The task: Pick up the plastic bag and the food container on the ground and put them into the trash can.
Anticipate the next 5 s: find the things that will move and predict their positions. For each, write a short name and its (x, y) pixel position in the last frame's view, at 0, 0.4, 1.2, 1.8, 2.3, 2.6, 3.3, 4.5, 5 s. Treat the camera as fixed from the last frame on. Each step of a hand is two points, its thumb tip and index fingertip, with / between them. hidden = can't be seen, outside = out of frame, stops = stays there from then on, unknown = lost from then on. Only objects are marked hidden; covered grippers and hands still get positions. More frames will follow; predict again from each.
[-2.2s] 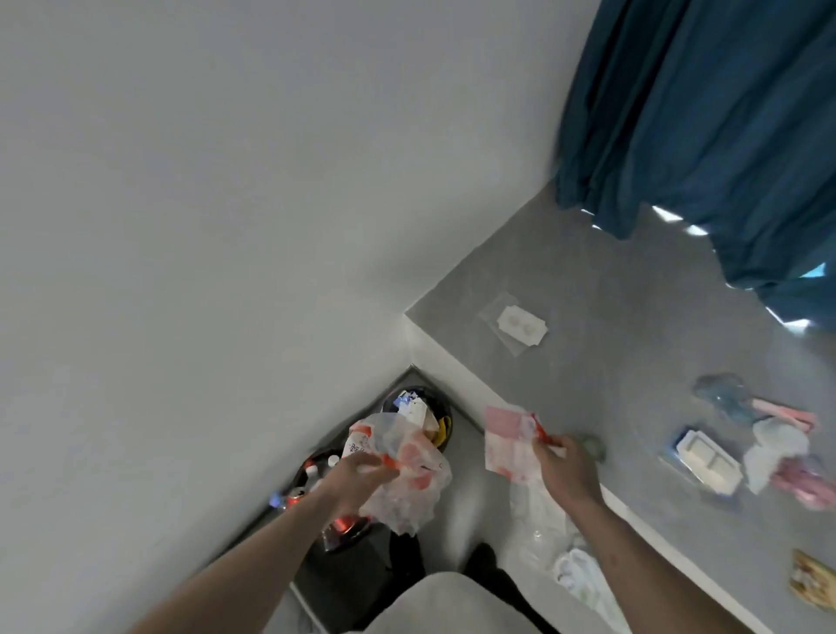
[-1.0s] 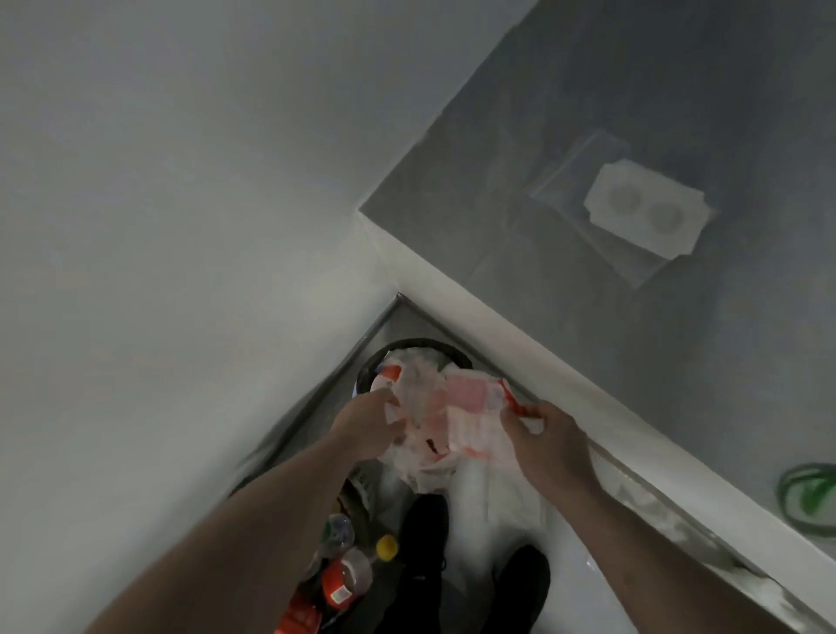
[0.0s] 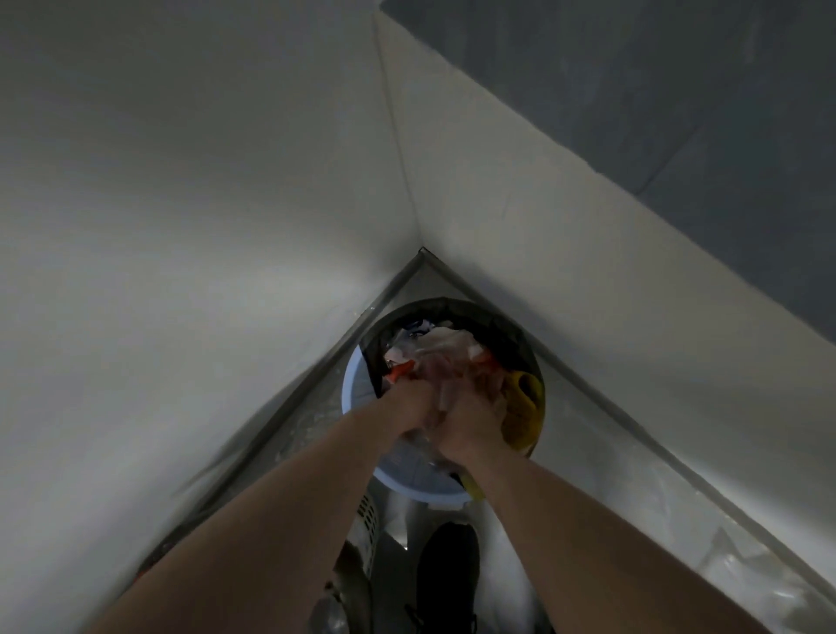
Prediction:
crumpled plastic bag with red print: (438, 369) (436, 393) (448, 394) stops
pink and clear plastic wrapper: (455, 379) (442, 394) (463, 401) stops
left hand: (428, 384)/(425, 390) (396, 420)/(408, 421) outside/(543, 477) unknown
right hand: (419, 408)/(446, 362) (446, 400)/(483, 361) outside unknown

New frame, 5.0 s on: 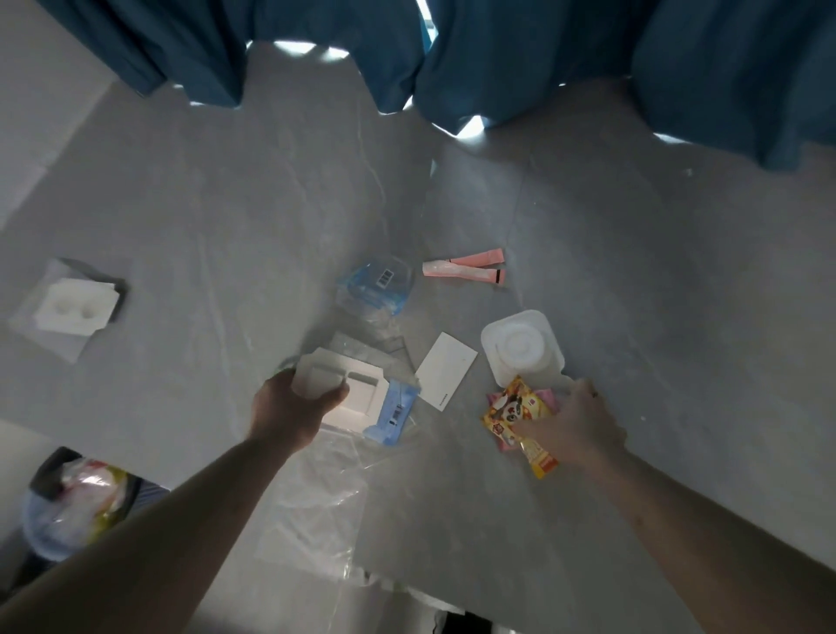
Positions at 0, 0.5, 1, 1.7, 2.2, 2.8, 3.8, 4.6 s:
green plastic loop: (282, 435) (317, 511) outside hidden hidden hidden outside (55, 526)
white tray with blue packaging: (353, 393) (329, 443) hidden hidden hidden hidden outside (15, 499)
yellow snack packet: (521, 424) (559, 551) outside hidden hidden hidden outside (44, 510)
pink snack packet: (512, 421) hidden hidden hidden hidden hidden outside hidden
white square plastic food container: (522, 348) (596, 457) hidden hidden hidden hidden outside (24, 469)
left hand: (346, 386)/(311, 388) (328, 451)/(292, 444) unknown
right hand: (508, 425)/(563, 395) (532, 563)/(615, 551) unknown

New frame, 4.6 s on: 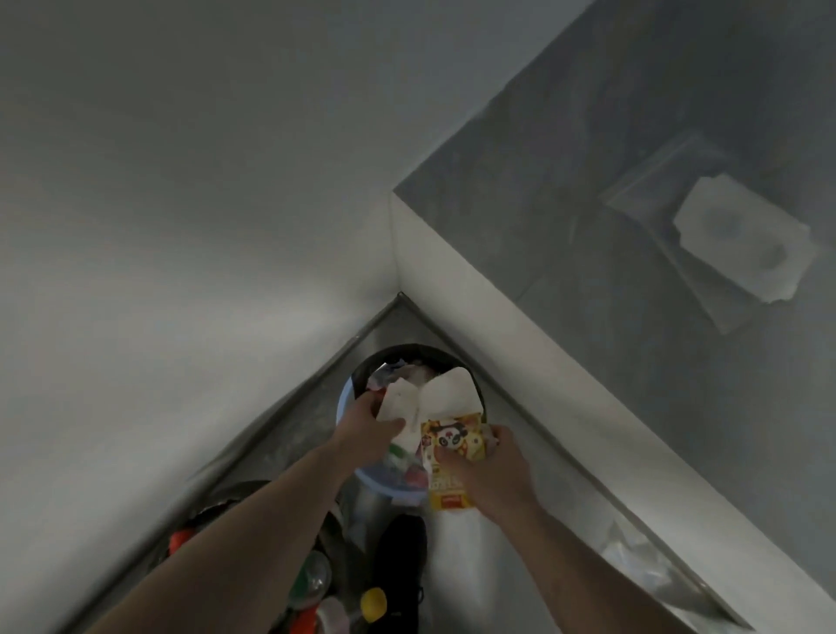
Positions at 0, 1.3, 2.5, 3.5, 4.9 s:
white tray with blue packaging: (400, 416) (366, 393) (497, 511) hidden hidden
yellow snack packet: (452, 457) (403, 444) (414, 444) stops
white square plastic food container: (449, 395) (400, 387) (456, 425) stops
white tray with two round holes: (746, 238) (746, 238) (746, 238) (823, 239) outside
flat clear plastic bag: (699, 233) (699, 233) (699, 233) (699, 233) outside
left hand: (399, 421)/(388, 407) (388, 443)/(404, 405) (692, 365)/(726, 300) outside outside
right hand: (435, 452)/(470, 438) (419, 414)/(435, 401) outside outside outside

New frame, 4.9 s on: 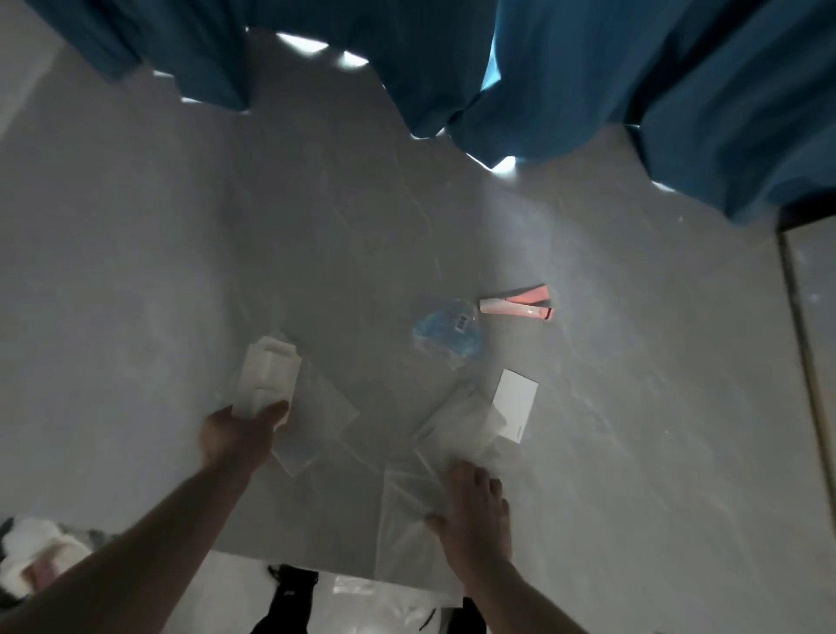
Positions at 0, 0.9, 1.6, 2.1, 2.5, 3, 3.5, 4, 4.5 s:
white tray with two round holes: (266, 380) (455, 368) (463, 366) (479, 371) (487, 388) (481, 428) (484, 471) outside outside
flat clear plastic bag: (307, 416) (448, 419) (457, 400) (477, 411) (477, 430) (472, 418) (487, 461) outside outside
blue and clear plastic package: (448, 332) (434, 329) (442, 322) (448, 326) (455, 340) (428, 383) (411, 425) outside outside
large clear zip bag: (415, 523) (642, 516) (554, 418) (554, 383) (541, 408) (544, 344) (527, 415) (808, 623) outside
small translucent plastic pouch: (458, 430) (458, 430) (552, 403) (547, 384) (532, 410) (542, 349) (521, 412) (789, 617) outside
white paper card: (513, 404) (513, 404) (513, 404) (513, 404) (544, 343) (550, 301) (520, 365) outside outside
left hand: (287, 405)/(258, 419) (460, 406)/(452, 328) (469, 391)/(457, 354) (489, 390)/(477, 354) (497, 401)/(481, 361) (507, 456)/(482, 415) (517, 513)/(490, 468) outside unknown
right hand: (424, 515)/(450, 473) (670, 493)/(665, 482) (565, 395)/(579, 379) (554, 350)/(549, 340) (545, 378)/(556, 367) (573, 328)/(568, 321) (551, 388)/(540, 383) outside outside

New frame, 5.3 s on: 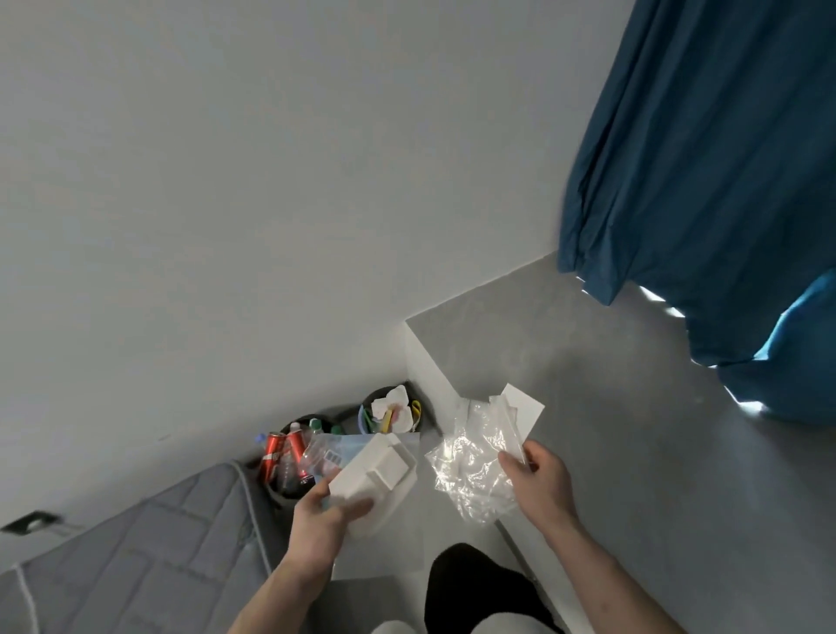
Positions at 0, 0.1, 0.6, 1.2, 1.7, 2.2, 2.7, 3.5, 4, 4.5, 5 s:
white tray with two round holes: (374, 481) (371, 465) (348, 380) (319, 345) (368, 393) (380, 409) (385, 422) stops
flat clear plastic bag: (376, 516) (373, 500) (354, 409) (313, 363) (355, 408) (371, 425) (377, 438) (383, 430) hidden hidden hidden
blue and clear plastic package: (334, 455) (332, 441) (317, 367) (301, 330) (358, 375) (373, 392) (379, 403) stops
large clear zip bag: (474, 461) (470, 445) (436, 379) (393, 364) (391, 387) (395, 412) (391, 423) stops
small translucent plastic pouch: (470, 464) (466, 449) (434, 380) (394, 367) (391, 389) (394, 414) hidden hidden hidden hidden hidden
white paper card: (521, 410) (515, 394) (467, 337) (418, 333) (398, 360) (401, 388) (397, 405) stops
left hand: (374, 509)/(362, 477) (370, 490)/(360, 464) (351, 392)/(339, 385) (315, 350)/(311, 341) (366, 391)/(363, 383) (381, 403)/(375, 400) (375, 421)/(378, 411) (379, 428)/(384, 408) (376, 425)/(386, 414) (403, 460)/(418, 451) (352, 520)/(367, 513)
right hand: (503, 457)/(528, 476) (500, 443)/(523, 460) (458, 378)/(473, 389) (409, 372)/(413, 376) (399, 381)/(404, 377) (405, 406)/(409, 404) (400, 416)/(403, 418) (399, 419)/(408, 411) (400, 416)/(406, 405) (426, 496)/(433, 478) (431, 572)/(442, 549)

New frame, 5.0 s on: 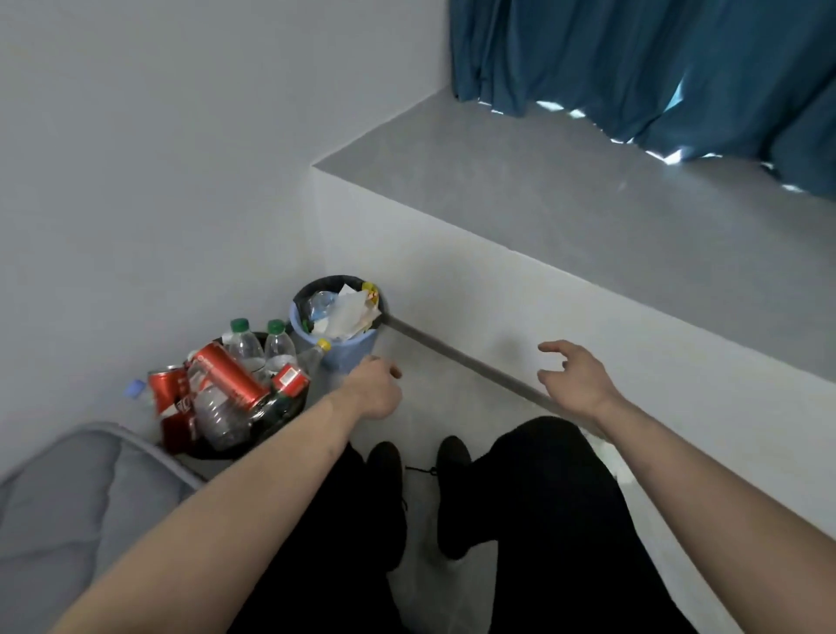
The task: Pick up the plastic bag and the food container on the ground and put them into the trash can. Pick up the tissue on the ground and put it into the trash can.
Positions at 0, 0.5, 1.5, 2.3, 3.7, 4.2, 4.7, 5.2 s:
white plastic bag with green print: hidden (597, 494) (585, 484) (579, 415) (511, 393) (512, 392) (526, 395) (544, 413)
crumpled white tissue: hidden (622, 462) (622, 462) (622, 462) (622, 462) (617, 457) (568, 458) (706, 556)
small rectangular clear plastic sleeve: hidden hidden hidden hidden (569, 452) (569, 452) (557, 447) (700, 539)
left hand: (386, 390)/(399, 378) (465, 396)/(476, 385) (555, 419)/(566, 409) (587, 450)/(588, 405) (536, 406)/(544, 407) (539, 399)/(538, 402) (558, 396)/(555, 399) (565, 424)/(575, 424)
right hand: (547, 374)/(539, 346) (654, 409)/(652, 377) (582, 500)/(588, 492) (626, 443)/(616, 432) (645, 532)/(646, 541) (575, 458)/(589, 456) (564, 468)/(584, 464) (707, 569)/(719, 577)

